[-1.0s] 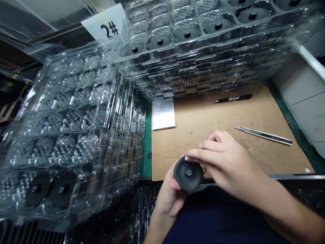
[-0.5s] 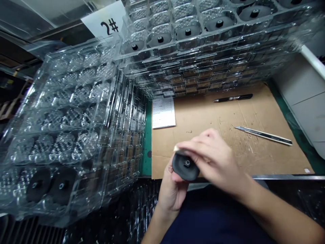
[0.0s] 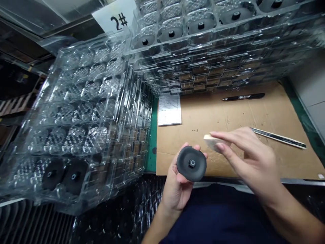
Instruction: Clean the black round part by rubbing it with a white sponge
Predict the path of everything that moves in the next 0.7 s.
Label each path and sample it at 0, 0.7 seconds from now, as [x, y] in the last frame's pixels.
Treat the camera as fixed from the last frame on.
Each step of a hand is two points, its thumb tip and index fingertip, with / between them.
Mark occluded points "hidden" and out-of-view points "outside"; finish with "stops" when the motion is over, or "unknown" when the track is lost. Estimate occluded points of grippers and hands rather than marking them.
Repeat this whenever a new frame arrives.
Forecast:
black round part: [191, 163] [181, 168]
white sponge wedge: [212, 142] [200, 154]
left hand: [184, 180]/[187, 148] [163, 176]/[179, 153]
right hand: [213, 153]/[205, 142] [201, 153]/[195, 149]

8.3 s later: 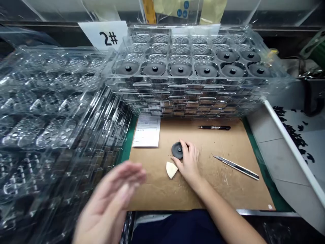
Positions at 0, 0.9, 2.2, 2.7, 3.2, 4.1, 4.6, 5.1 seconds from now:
black round part: [178, 150] [144, 181] [155, 194] [165, 203] [160, 185] [153, 190] [154, 195] [160, 198]
white sponge wedge: [171, 169] [170, 177] [146, 172] [155, 182] [152, 179] [147, 175] [158, 207] [153, 194]
right hand: [175, 158]/[181, 140] [174, 179]/[171, 171] [162, 200]/[150, 187] [166, 192]/[150, 189] [161, 186]/[146, 185] [159, 193]/[147, 184] [169, 215]/[155, 203] [164, 197]/[152, 196]

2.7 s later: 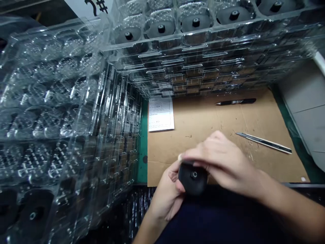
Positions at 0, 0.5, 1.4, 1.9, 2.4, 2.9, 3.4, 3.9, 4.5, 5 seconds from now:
black round part: [193, 177] [184, 162] [178, 166] [181, 171] [186, 173] [187, 172] [188, 177] [188, 183] [186, 180] [184, 176]
white sponge wedge: [181, 158] [177, 156] [171, 152] [189, 181] [182, 170] [207, 171] [197, 170] [203, 161] [209, 154] [185, 167]
left hand: [192, 184]/[194, 155] [183, 164]/[185, 148] [183, 164]/[178, 144] [181, 179]/[178, 150] [183, 179]/[187, 166] [177, 179]/[186, 153] unknown
right hand: [195, 167]/[177, 165] [188, 162]/[172, 161] [187, 168]/[172, 160] [200, 187]/[184, 177] [194, 172]/[180, 172] [210, 162]/[202, 160] [201, 171]/[183, 172] [202, 179]/[183, 182] [213, 154]/[205, 149] [198, 168]/[177, 169]

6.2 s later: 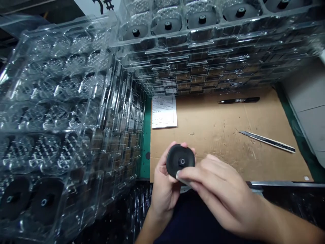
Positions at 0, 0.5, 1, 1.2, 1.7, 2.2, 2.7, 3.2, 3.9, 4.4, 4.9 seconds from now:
black round part: [180, 162] [187, 180] [194, 201] [191, 209] [194, 188] [180, 183] [172, 171] [168, 168] [186, 166] [180, 168] [182, 173]
white sponge wedge: [182, 178] [180, 186] [179, 196] [220, 161] outside [194, 197] [199, 171] [199, 157] [202, 158] stops
silver utility knife: [268, 141] [268, 141] [268, 141] [268, 141] [268, 141] [268, 141] [268, 141] [268, 141] [263, 142] [233, 174] [237, 180]
right hand: [192, 182]/[174, 175] [206, 180]/[190, 169] [203, 196]/[183, 193] [221, 158]/[213, 149] [213, 236]/[191, 225] [210, 218]/[191, 216] [206, 171]/[194, 167] [204, 158]/[197, 149] [244, 139]/[245, 137] [215, 172]/[205, 160] [213, 178]/[202, 168]

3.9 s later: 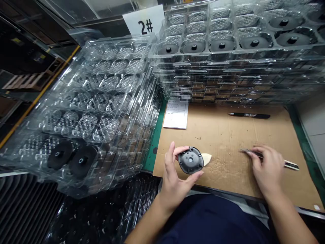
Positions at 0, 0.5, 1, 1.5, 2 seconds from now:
black round part: [191, 160] [187, 159] [187, 162] [188, 162] [194, 180]
silver utility knife: [270, 159] [234, 175] [237, 183] [261, 170] hidden
left hand: [198, 173]/[171, 144] [195, 170]/[170, 149] [196, 171]/[174, 158] [199, 174]/[171, 149] [207, 190]/[197, 173]
right hand: [250, 152]/[252, 151] [216, 169]/[209, 156] [214, 174]/[205, 163] [238, 160]/[234, 152] unknown

